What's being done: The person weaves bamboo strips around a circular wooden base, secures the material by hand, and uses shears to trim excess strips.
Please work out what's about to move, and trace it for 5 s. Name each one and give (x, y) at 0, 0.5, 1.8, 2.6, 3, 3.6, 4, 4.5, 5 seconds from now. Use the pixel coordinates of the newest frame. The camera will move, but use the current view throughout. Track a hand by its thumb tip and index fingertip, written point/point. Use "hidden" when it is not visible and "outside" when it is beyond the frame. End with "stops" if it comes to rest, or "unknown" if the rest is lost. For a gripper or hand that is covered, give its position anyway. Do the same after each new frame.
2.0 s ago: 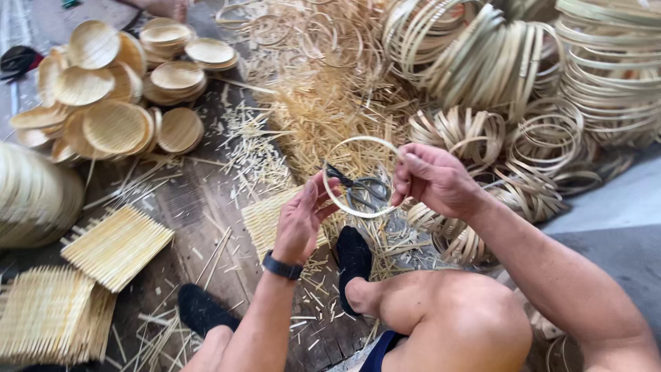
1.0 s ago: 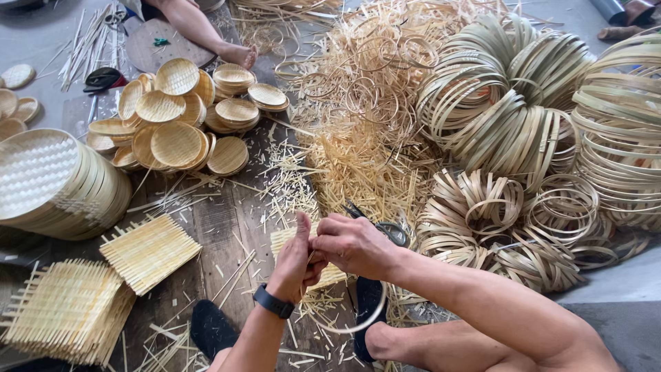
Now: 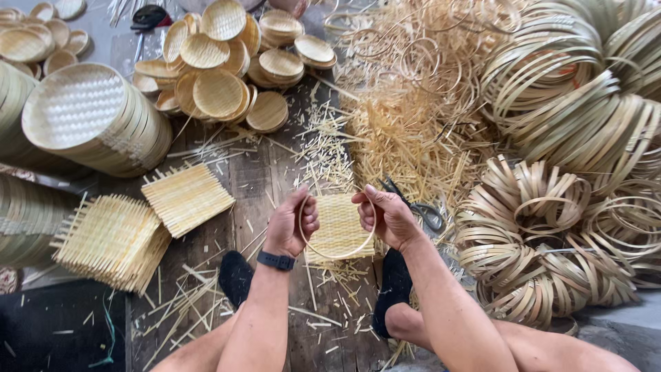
woven bamboo mat: (338, 227) (338, 227) (338, 227) (338, 227) (351, 209) (347, 203) (349, 208) (344, 200) (357, 188)
round wooden mold with handle: hidden hidden hidden hidden hidden hidden hidden (328, 225) (344, 218)
metal shears: (413, 207) (413, 207) (413, 207) (413, 207) (413, 207) (413, 207) (413, 207) (403, 211) (408, 233)
left hand: (300, 186)/(306, 202) (306, 192)/(302, 211) (315, 225)/(309, 222) (315, 222)/(313, 220) (344, 202)/(344, 200) (342, 200)/(340, 203) (335, 211)/(332, 201) (339, 239)/(314, 216) (351, 237)/(352, 209)
right hand: (370, 187)/(357, 201) (362, 189)/(369, 212) (360, 218)/(363, 213) (362, 219)/(365, 217) (341, 245)/(341, 251) (356, 209)/(360, 217) (414, 181)/(426, 184) (409, 235)/(421, 216) (403, 246)/(416, 241)

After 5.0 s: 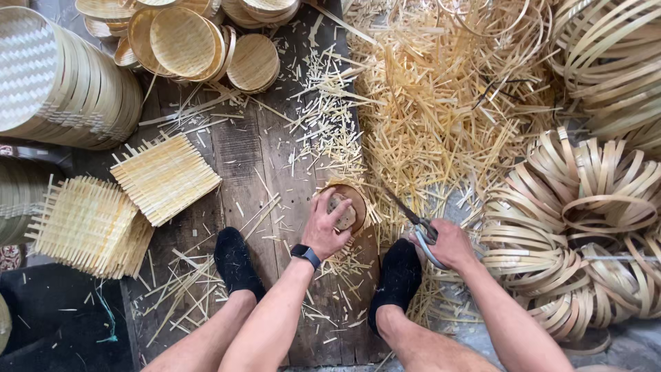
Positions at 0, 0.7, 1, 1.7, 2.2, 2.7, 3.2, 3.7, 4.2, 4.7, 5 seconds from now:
thin bamboo ring: (342, 208) (351, 213) (346, 212) (348, 218) (345, 219) (343, 219) (345, 220) (348, 222) (347, 225) (352, 222) (356, 234)
woven bamboo mat: (344, 202) (353, 211) (344, 206) (345, 213) (341, 213) (341, 212) (347, 213) (350, 220) hidden hidden hidden
round wooden mold with handle: (342, 210) (350, 215) (346, 212) (348, 218) (346, 220) (345, 219) (347, 220) (349, 223) (348, 225) (353, 222) (357, 235)
metal shears: (420, 226) (395, 206) (410, 204) (397, 211) (401, 207) (396, 210) (394, 208) (392, 207) (387, 208) (437, 185) (436, 191)
left hand: (349, 231)/(351, 201) (351, 235)/(347, 196) (355, 227)/(336, 193) (356, 233)/(349, 206) (357, 234)/(332, 205) (359, 238)/(349, 205) (353, 241)/(352, 205) (343, 240)/(364, 215) (349, 244)/(368, 226) (366, 240)/(351, 209) (340, 221)/(334, 210)
right hand: (413, 242)/(430, 234) (412, 211)/(422, 204) (418, 214)/(433, 203) (412, 216)/(421, 209) (413, 213)/(425, 205) (407, 220)/(420, 206) (401, 220)/(417, 201) (409, 219)/(418, 201) (404, 213)/(412, 200) (444, 208)/(457, 188) (375, 221)/(378, 214)

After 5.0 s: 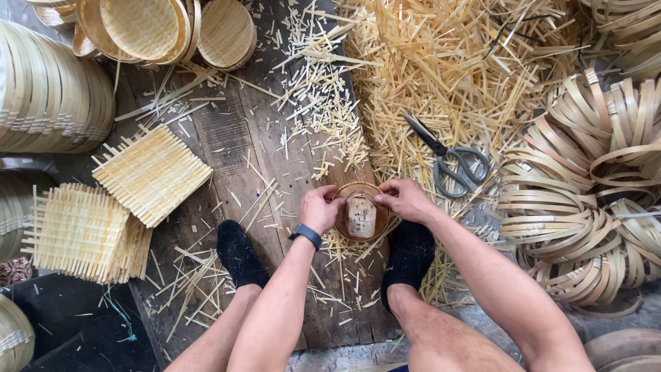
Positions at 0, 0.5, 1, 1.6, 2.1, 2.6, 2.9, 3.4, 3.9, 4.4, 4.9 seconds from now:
thin bamboo ring: (360, 211) (360, 212) (357, 202) (351, 195) (357, 196) (245, 90) (232, 25) stops
woven bamboo mat: hidden hidden hidden hidden hidden (245, 90) (232, 25) stops
round wooden mold with handle: (360, 213) (362, 213) (357, 202) (357, 203) (360, 216) (379, 214) (363, 216) (331, 204) stops
small stack of square woven mats: (153, 175) (153, 175) (153, 175) (153, 175) (153, 175) (153, 175) (153, 175) (153, 175) (189, 157) (234, 171) (241, 161)
left hand: (341, 200)/(334, 188) (342, 199)/(334, 192) (333, 216)/(333, 213) (342, 219)/(333, 204) (336, 201)/(337, 187) (173, 110)/(204, 101) (293, 163)/(300, 176) (265, 186)/(256, 172) (198, 190)/(200, 197) (226, 202)/(223, 191) (177, 190)/(178, 191)
right hand: (377, 197)/(381, 189) (377, 194)/(380, 191) (378, 215)/(379, 214) (368, 211)/(366, 207) (356, 229)/(365, 218) (392, 223)/(380, 221) (376, 225)/(365, 218) (354, 208)/(350, 203) (356, 211)/(354, 220) (357, 212)/(355, 220) (361, 209)/(358, 212)

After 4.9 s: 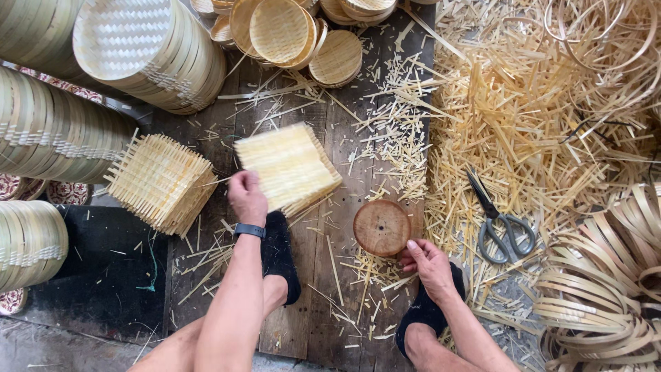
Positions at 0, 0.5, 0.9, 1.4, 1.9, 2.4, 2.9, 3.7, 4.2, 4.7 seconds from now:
woven bamboo mat: (286, 167) (386, 227) (390, 223) (399, 218) stops
thin bamboo ring: hidden hidden hidden hidden outside (483, 307) (400, 290) (393, 247) (397, 239) (396, 233)
left hand: (255, 173)/(254, 175) (363, 223)/(354, 208) (365, 225)/(358, 214) (362, 203)/(341, 188) (361, 190)/(348, 178) (446, 237)/(453, 247) (361, 204)/(381, 234) (371, 201)/(370, 220) (372, 204)/(362, 223) (367, 211)/(356, 230)
right hand: (411, 243)/(405, 245) (412, 237)/(416, 232) (419, 236)/(422, 229) outside outside (480, 259)/(488, 255) (376, 256)/(380, 242) (428, 213)/(425, 237) (437, 212)/(425, 235) (440, 220)/(444, 251)

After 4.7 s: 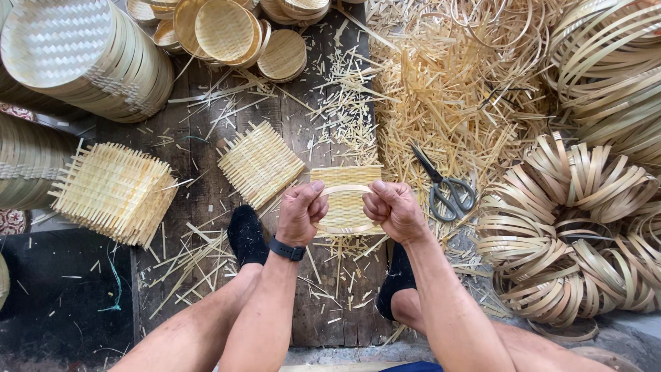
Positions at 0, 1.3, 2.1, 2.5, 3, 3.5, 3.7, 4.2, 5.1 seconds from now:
metal shears: (441, 183) (441, 183) (441, 183) (441, 183) (441, 183) (441, 183) (441, 183) (441, 183) (425, 195)
woven bamboo mat: (346, 202) (346, 202) (346, 202) (360, 196) (362, 196) (362, 195) (362, 200) (356, 197) (358, 176)
thin bamboo ring: (346, 202) (347, 202) (346, 204) (355, 202) (357, 200) (360, 197) (361, 202) (355, 198) (354, 184)
left hand: (317, 186)/(309, 207) (322, 198)/(316, 195) (323, 203)/(317, 200) (353, 175)/(355, 169) (354, 174)/(355, 170) (355, 167)/(354, 165) (357, 171)/(355, 171) (353, 176)/(351, 163) (365, 204)/(363, 182)
right hand: (381, 182)/(388, 208) (372, 196)/(377, 192) (371, 200)/(375, 196) (347, 221)/(347, 236) (349, 221)/(347, 231) (369, 203)/(368, 214) (378, 179)/(384, 191) (398, 166)/(407, 167) (427, 217)/(431, 210)

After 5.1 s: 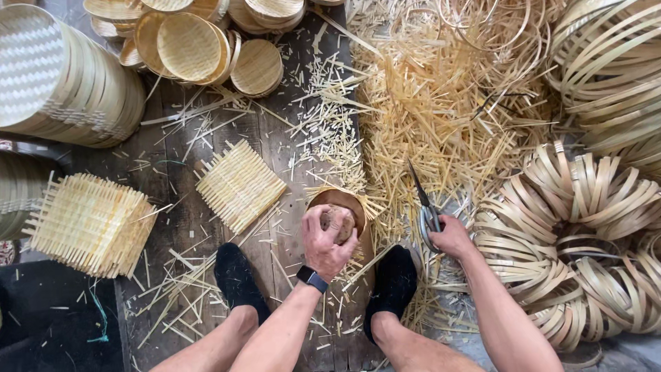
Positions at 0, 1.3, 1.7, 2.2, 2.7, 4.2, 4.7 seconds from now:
round wooden mold with handle: (337, 217) (344, 218) (346, 220) (342, 220) (342, 222) (349, 222) (347, 231)
metal shears: (427, 209) (398, 213) (395, 212) (398, 216) (400, 215) (396, 213) (427, 196)
thin bamboo ring: (337, 214) (342, 218) (345, 220) (342, 220) (342, 221) (349, 223) (347, 229)
left hand: (351, 233)/(345, 212) (351, 231)/(335, 201) (343, 236)/(349, 205) (356, 241)/(362, 213) (358, 235)/(332, 206) (355, 244)/(366, 226) (332, 209)/(328, 206)
right hand: (429, 234)/(434, 225) (406, 223)/(423, 212) (405, 222)/(420, 212) (412, 220)/(422, 214) (412, 223)/(424, 214) (411, 221)/(421, 215) (404, 224)/(414, 205)

